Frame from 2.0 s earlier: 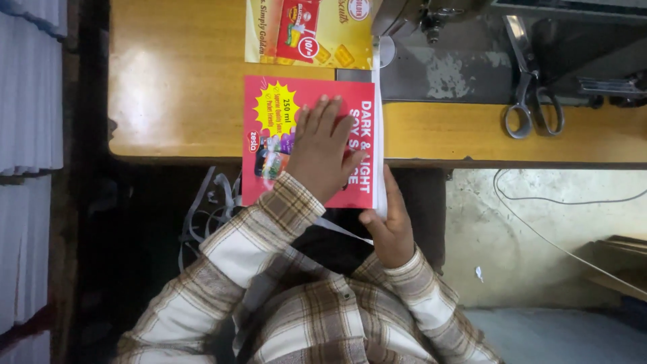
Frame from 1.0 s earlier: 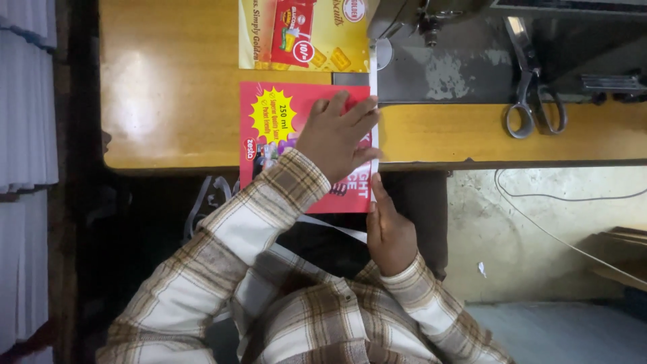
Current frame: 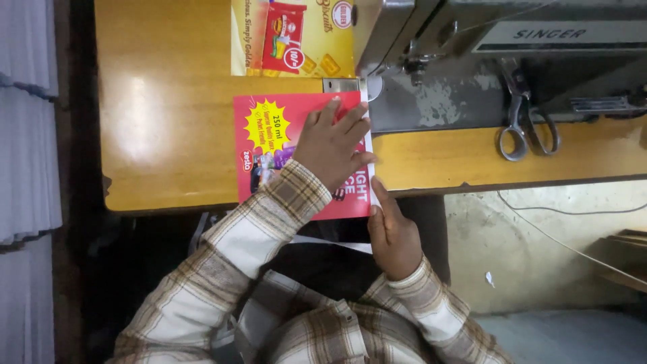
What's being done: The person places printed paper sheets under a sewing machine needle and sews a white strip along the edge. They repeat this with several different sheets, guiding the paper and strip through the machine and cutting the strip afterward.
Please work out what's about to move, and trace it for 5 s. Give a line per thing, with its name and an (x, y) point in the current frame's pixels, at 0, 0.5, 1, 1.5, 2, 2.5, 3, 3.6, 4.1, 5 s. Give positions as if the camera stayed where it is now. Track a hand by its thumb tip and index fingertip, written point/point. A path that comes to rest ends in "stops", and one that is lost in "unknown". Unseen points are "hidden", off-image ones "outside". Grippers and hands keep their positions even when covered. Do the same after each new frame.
red soy sauce printed sheet: (302, 156) (305, 147) (306, 144) (305, 146) (301, 133) (298, 97) (294, 66) (289, 64) (293, 69) (292, 70)
long white strip: (370, 167) (373, 168) (373, 174) (372, 170) (370, 158) (367, 132) (365, 112) (368, 121) (374, 161) (373, 164)
left hand: (380, 156)/(368, 117) (375, 145)/(372, 117) (377, 162)/(371, 132) (376, 182)/(371, 151) (374, 172)/(368, 139) (366, 161)/(369, 144) (358, 132)/(367, 122) (354, 135)/(370, 121) (379, 141)/(370, 123) (373, 176)/(369, 146)
right hand: (373, 207)/(373, 175) (377, 213)/(380, 180) (377, 234)/(377, 201) (382, 234)/(375, 201) (381, 223)/(374, 192) (378, 191)/(372, 160) (377, 154)/(369, 130) (374, 155)/(370, 132) (375, 226)/(381, 192) (375, 234)/(380, 199)

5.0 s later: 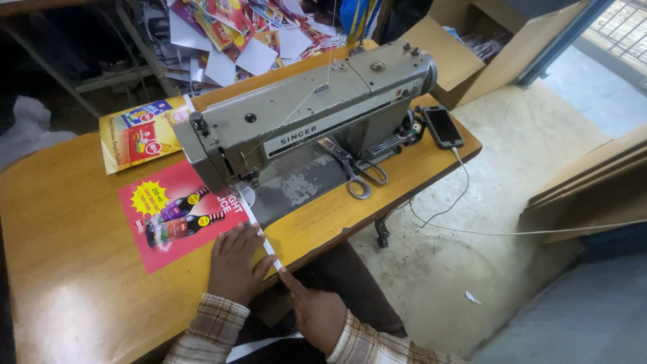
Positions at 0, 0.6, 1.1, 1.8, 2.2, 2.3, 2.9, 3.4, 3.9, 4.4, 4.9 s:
red soy sauce printed sheet: (182, 213) (182, 212) (169, 193) stops
long white strip: (268, 248) (268, 249) (265, 251) (261, 240) (259, 236) (258, 236) (257, 240) (258, 242) (261, 246) stops
left hand: (274, 257)/(264, 236) (278, 258)/(265, 241) (284, 261)/(266, 241) (278, 248)/(262, 231) (274, 241)/(258, 226) (274, 241)/(258, 225) (280, 274)/(275, 263) (284, 259)/(264, 247) (290, 261)/(270, 247) (287, 261)/(268, 251) (287, 268)/(265, 251)
right hand: (293, 299)/(282, 269) (294, 303)/(284, 272) (288, 294)/(272, 270) (282, 282)/(265, 261) (278, 274)/(261, 250) (277, 277)/(263, 251) (298, 295)/(285, 273) (295, 300)/(277, 279) (298, 304)/(282, 283) (298, 305)/(285, 283) (296, 313)/(277, 290)

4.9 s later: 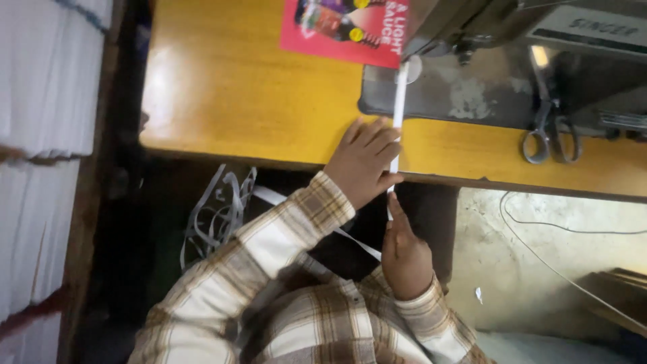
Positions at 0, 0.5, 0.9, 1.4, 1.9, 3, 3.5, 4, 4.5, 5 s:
long white strip: (396, 136) (399, 135) (399, 128) (402, 116) (403, 137) (401, 150) (402, 133) (404, 127) (405, 115) (404, 107)
left hand: (407, 178)/(399, 147) (410, 176)/(399, 150) (407, 165)/(399, 145) (409, 128)/(403, 112) (411, 119)/(404, 101) (410, 131)/(410, 100) (408, 180)/(402, 151) (404, 162)/(403, 141) (411, 134)/(407, 112) (407, 116)/(407, 98)
right hand: (393, 225)/(390, 193) (391, 218)/(391, 187) (394, 203)/(394, 172) (400, 170)/(401, 140) (395, 195)/(403, 160) (394, 209)/(404, 181) (396, 217)/(395, 188) (398, 198)/(399, 164) (402, 175)/(404, 146) (402, 161)/(404, 129)

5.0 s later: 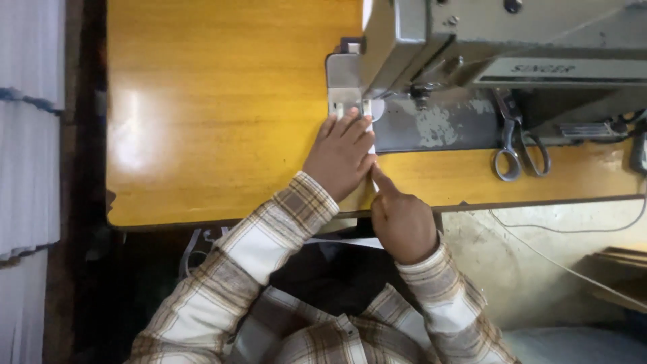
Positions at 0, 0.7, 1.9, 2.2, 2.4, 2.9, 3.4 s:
long white strip: (371, 147) (369, 156) (381, 125) (384, 125) (387, 128) stops
metal scissors: (513, 129) (513, 129) (522, 143) (474, 123) (460, 124) (419, 75) (413, 67)
left hand: (376, 155)/(373, 136) (282, 292)/(344, 289) (372, 34)/(364, 39) (373, 37)/(365, 37) (375, 37)/(366, 37) (381, 39)/(379, 34) (383, 47)/(380, 41)
right hand: (378, 200)/(375, 167) (417, 205)/(413, 186) (506, 156)/(506, 163) (462, 158)/(482, 170) (445, 159)/(471, 140) (451, 104)/(440, 79) (452, 77)/(443, 43)

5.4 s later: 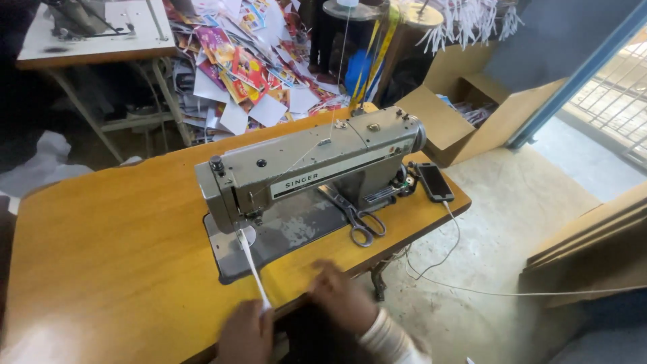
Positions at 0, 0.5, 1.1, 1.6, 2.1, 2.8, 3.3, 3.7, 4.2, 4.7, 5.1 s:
long white strip: (255, 275) (265, 278) (256, 272) (256, 281) (260, 284) (258, 277) (254, 273) (254, 268) (260, 276) (254, 264) (253, 258)
right hand: (313, 283)/(311, 266) (275, 301)/(267, 280) (278, 320)/(270, 291) (274, 317)/(259, 294) (277, 321)/(268, 300) (285, 329)/(273, 306) (279, 322)/(268, 302) (273, 312)/(261, 288) (283, 325)/(273, 301) (295, 328)/(289, 306) (297, 321)/(296, 301)

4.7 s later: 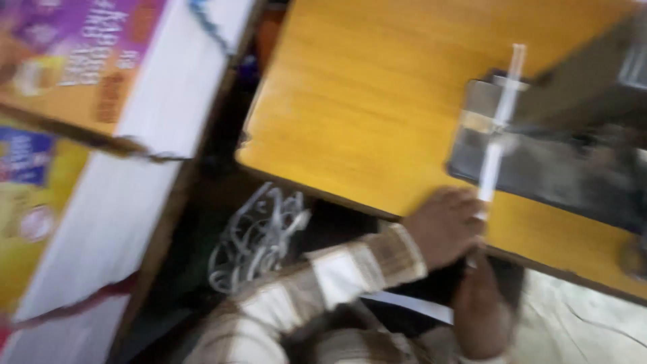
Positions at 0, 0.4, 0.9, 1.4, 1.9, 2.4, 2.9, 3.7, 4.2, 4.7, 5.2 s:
long white strip: (487, 187) (490, 180) (486, 187) (490, 186) (481, 201) (494, 201) (481, 194) hidden hidden (481, 205) (484, 211)
red and white sachet printed sheet: hidden hidden hidden hidden outside hidden hidden outside outside outside (433, 210)
left hand: (479, 242)/(482, 228) (480, 235)/(481, 225) (482, 225)/(479, 220) (482, 229)/(483, 219) (293, 42)/(338, 42) (362, 163)/(366, 142) (293, 109)/(344, 82) outside outside unknown
right hand: (468, 276)/(477, 251) (471, 270)/(481, 250) (470, 268)/(477, 241) (468, 268)/(480, 242) (458, 266)/(474, 242) (467, 272)/(483, 241) (455, 267)/(473, 237) unknown

